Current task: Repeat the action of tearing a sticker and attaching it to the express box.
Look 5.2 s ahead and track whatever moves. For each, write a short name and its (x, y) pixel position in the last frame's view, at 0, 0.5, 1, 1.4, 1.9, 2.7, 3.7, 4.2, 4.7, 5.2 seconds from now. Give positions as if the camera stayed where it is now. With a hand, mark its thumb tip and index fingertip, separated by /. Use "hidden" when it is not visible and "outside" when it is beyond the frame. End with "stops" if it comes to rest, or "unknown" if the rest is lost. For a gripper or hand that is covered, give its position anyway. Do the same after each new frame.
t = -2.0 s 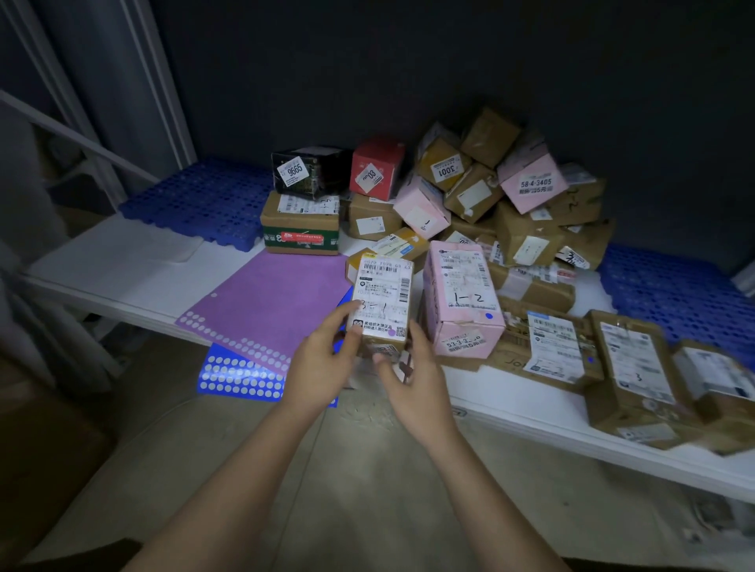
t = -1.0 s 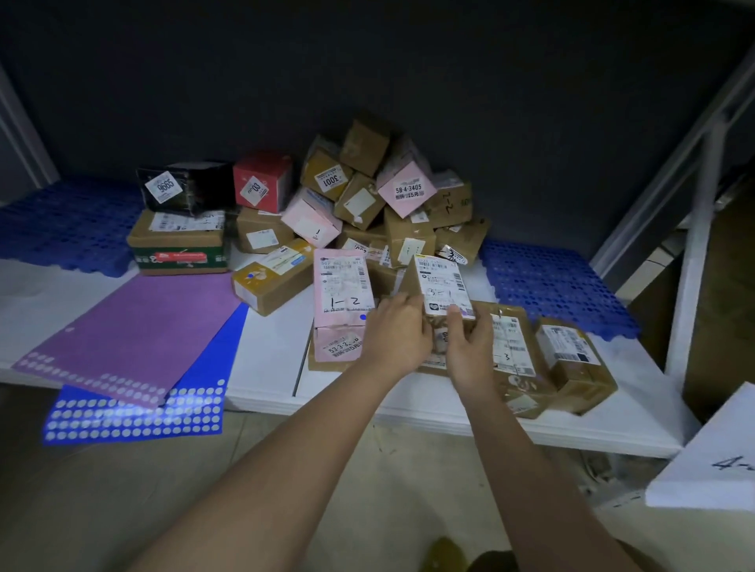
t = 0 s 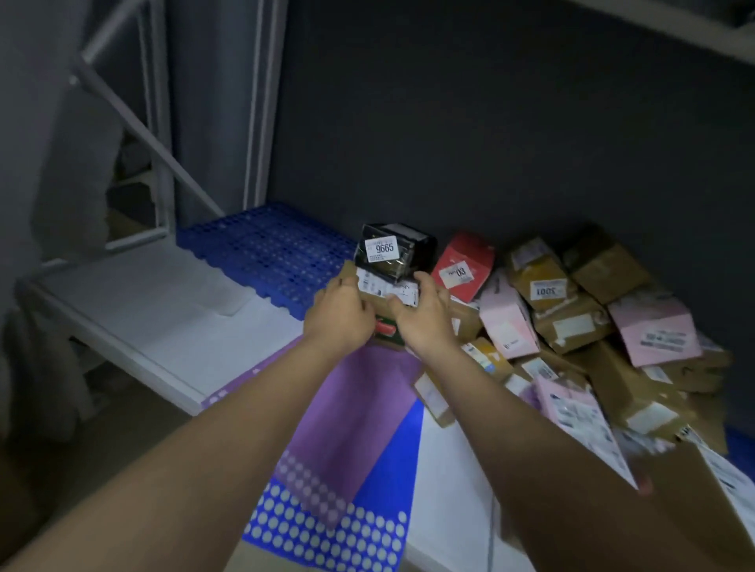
black box marked 2-1: (395, 250) (395, 245) (400, 241) (431, 316) (470, 412) (484, 523) (468, 481) stops
purple sticker sheet: (342, 419) (342, 419) (342, 419) (342, 419) (342, 419) (342, 419) (321, 408) (316, 396) (317, 397) (313, 410)
left hand: (361, 303)/(351, 275) (369, 269)/(361, 230) (365, 232)/(352, 266) (382, 356)/(361, 323) (431, 483)/(416, 443) (466, 542)/(437, 537) (237, 470)/(245, 457) (256, 455)/(230, 431) (262, 461)/(239, 438) (271, 451)/(238, 441)
right hand: (389, 293)/(413, 270) (384, 261)/(410, 234) (389, 306)/(412, 269) (448, 383)/(473, 351) (511, 521)/(510, 450) outside/(530, 552) (302, 499)/(299, 480) (273, 472)/(289, 447) (281, 455)/(280, 454) (317, 447)/(312, 446)

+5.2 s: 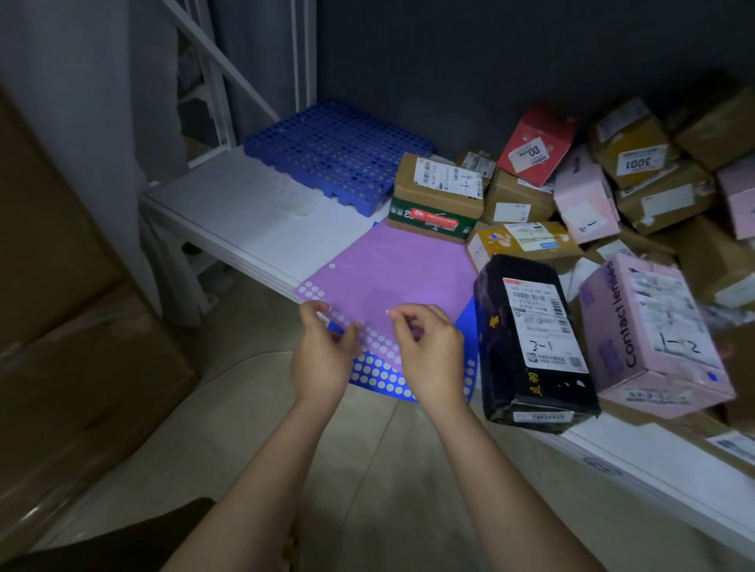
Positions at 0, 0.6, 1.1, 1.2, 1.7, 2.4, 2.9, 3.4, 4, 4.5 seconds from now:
black box marked 2-1: (534, 342) (537, 340) (535, 336) (537, 333) (573, 313) (556, 332) (554, 332) (571, 308) stops
yellow and brown box: (524, 243) (524, 243) (524, 243) (524, 243) (524, 243) (534, 239) (525, 241) (665, 213) (731, 333) (740, 331)
purple dot sticker: (390, 313) (585, 386) (565, 392) (569, 390) (579, 374) (596, 350) (596, 350) (596, 350) (596, 350) hidden
left hand: (359, 318)/(331, 310) (552, 390)/(539, 342) (543, 397)/(541, 345) (543, 397)/(542, 348) (548, 360)/(555, 313) (516, 256)/(512, 221) (524, 268)/(499, 220) (739, 277)/(658, 193) outside/(737, 339) (704, 368)/(703, 335)
right hand: (397, 313)/(393, 313) (596, 389)/(585, 382) (597, 408)/(585, 392) (579, 408)/(572, 387) (565, 398)/(573, 386) (566, 266)/(558, 264) (568, 275)/(558, 266) (753, 255)/(714, 236) outside outside

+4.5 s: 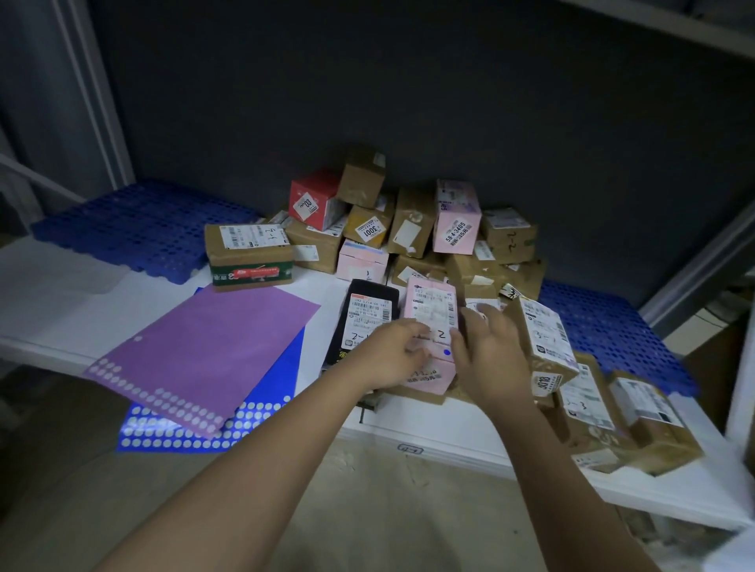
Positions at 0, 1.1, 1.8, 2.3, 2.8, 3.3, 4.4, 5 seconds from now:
yellow and brown box: (481, 316) (501, 338) stops
brown and green box marked 3-3: (249, 255) (243, 255) (245, 328) (247, 346) (230, 360) (264, 316) (259, 326) (259, 326)
purple sticker sheet: (206, 354) (206, 354) (206, 354) (206, 354) (206, 354) (178, 353) (149, 333) (149, 333)
blue sticker sheet: (242, 413) (242, 413) (242, 413) (242, 413) (242, 413) (242, 413) (223, 409) (200, 414)
left hand: (426, 348)/(430, 325) (226, 265)/(210, 253) (207, 312)/(197, 272) (213, 352)/(213, 322) (186, 330)/(214, 344) (157, 395)/(147, 396) (216, 411)/(218, 396) (255, 419)/(259, 407)
right hand: (455, 331)/(465, 311) (268, 239)/(277, 255) (277, 322)/(297, 302) (291, 362)/(290, 338) (275, 338)/(261, 345) (287, 300)/(289, 300) (241, 455)/(238, 443) (277, 425)/(282, 424)

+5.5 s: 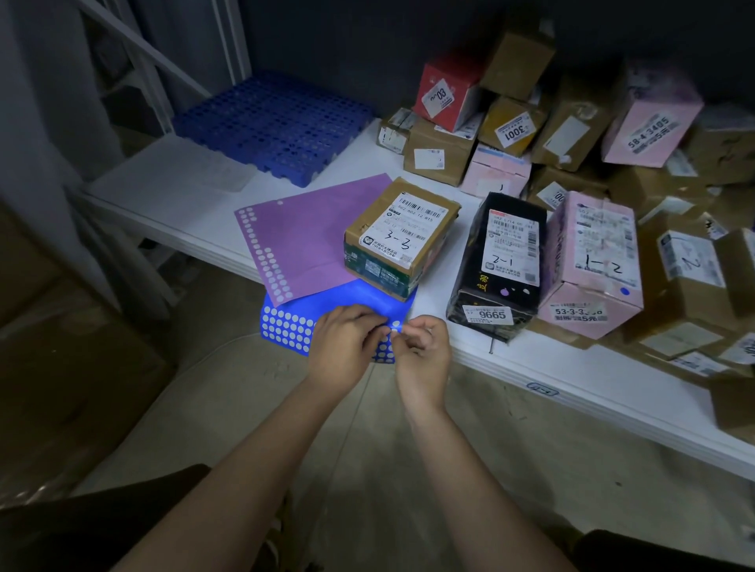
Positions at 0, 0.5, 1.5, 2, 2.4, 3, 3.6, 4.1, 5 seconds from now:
brown and green box marked 3-3: (401, 237) (401, 237) (401, 237) (408, 230) (405, 233) (402, 232) (437, 220) (434, 232) (434, 232)
small brown box marked 2-2: (519, 57) (519, 57) (519, 57) (519, 57) (519, 57) (519, 57) (519, 57) (519, 57) (518, 41)
blue sticker sheet: (330, 314) (333, 311) (330, 320) (361, 331) stops
blue dot sticker: hidden hidden (382, 324) (375, 219) (388, 212) (409, 202) stops
left hand: (382, 329)/(381, 325) (387, 321)/(387, 324) (379, 318)/(381, 322) (374, 216)/(370, 217) (376, 200)/(370, 204) (363, 231)/(357, 203) (409, 251)/(418, 219) (480, 173)/(477, 150) (440, 123)/(439, 98)
right hand: (395, 337)/(410, 327) (395, 334)/(403, 325) (400, 329)/(407, 316) (414, 265)/(415, 256) (412, 247)/(416, 232) (403, 248)/(411, 229) (437, 262)/(440, 236) (528, 160)/(529, 142) (497, 46)/(575, 27)

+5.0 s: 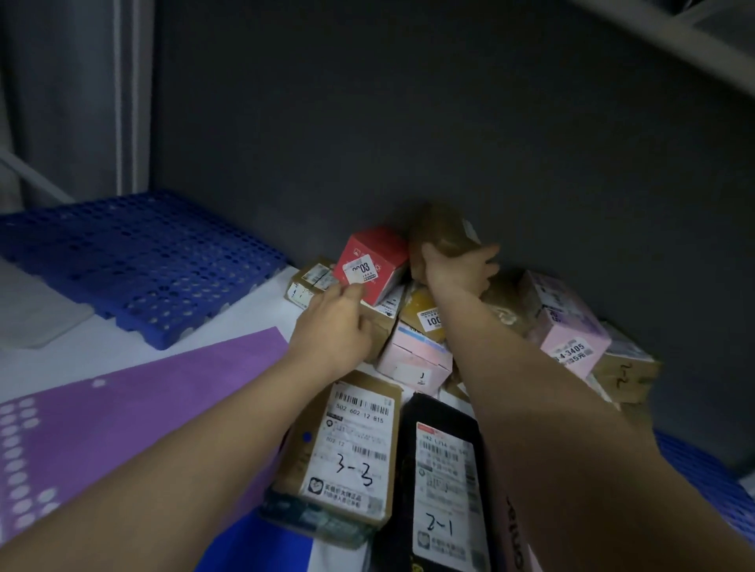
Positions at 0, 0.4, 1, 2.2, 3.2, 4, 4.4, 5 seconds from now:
small brown box marked 2-2: (445, 241) (375, 331) outside outside (298, 523) stops
purple sticker sheet: (124, 436) (124, 436) (124, 436) (124, 436) (124, 436) (154, 448) (124, 507) (104, 513)
blue sticker sheet: (257, 548) (257, 548) (257, 548) (257, 548) outside outside stops
left hand: (364, 311)/(364, 281) (346, 290)/(284, 276) outside/(135, 447) outside outside outside/(77, 523) outside outside
right hand: (426, 242)/(495, 243) (362, 424)/(446, 328) outside/(414, 548) outside outside outside/(142, 531) outside outside

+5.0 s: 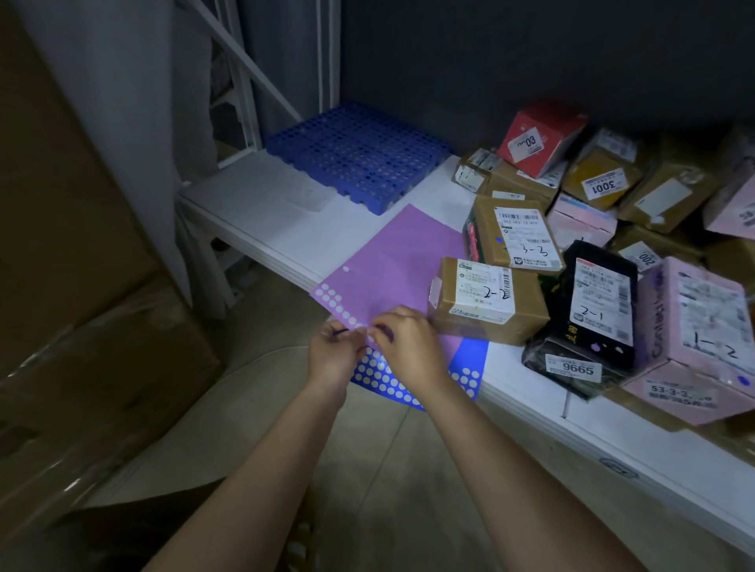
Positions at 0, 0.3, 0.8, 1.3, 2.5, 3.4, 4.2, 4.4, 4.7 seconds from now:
small brown box marked 2-2: (488, 301) (488, 301) (488, 301) (488, 301) (488, 301) (494, 301) (495, 301) (494, 301) (505, 284)
purple dot sticker: hidden hidden hidden hidden (421, 326) (557, 310) (559, 295) stops
left hand: (363, 333)/(366, 329) (363, 333)/(368, 331) (363, 334)/(363, 333) (361, 327)/(359, 324) (361, 321)/(325, 317) (479, 305)/(473, 278) (479, 300)/(473, 274) (480, 302)/(473, 276) (487, 278)/(484, 257)
right hand: (372, 324)/(373, 326) (377, 328)/(377, 334) (371, 332)/(374, 326) (371, 337)/(376, 323) (423, 328)/(416, 331) (535, 307)/(531, 296) (554, 324)/(539, 315) (539, 319)/(547, 302) (538, 301)/(556, 291)

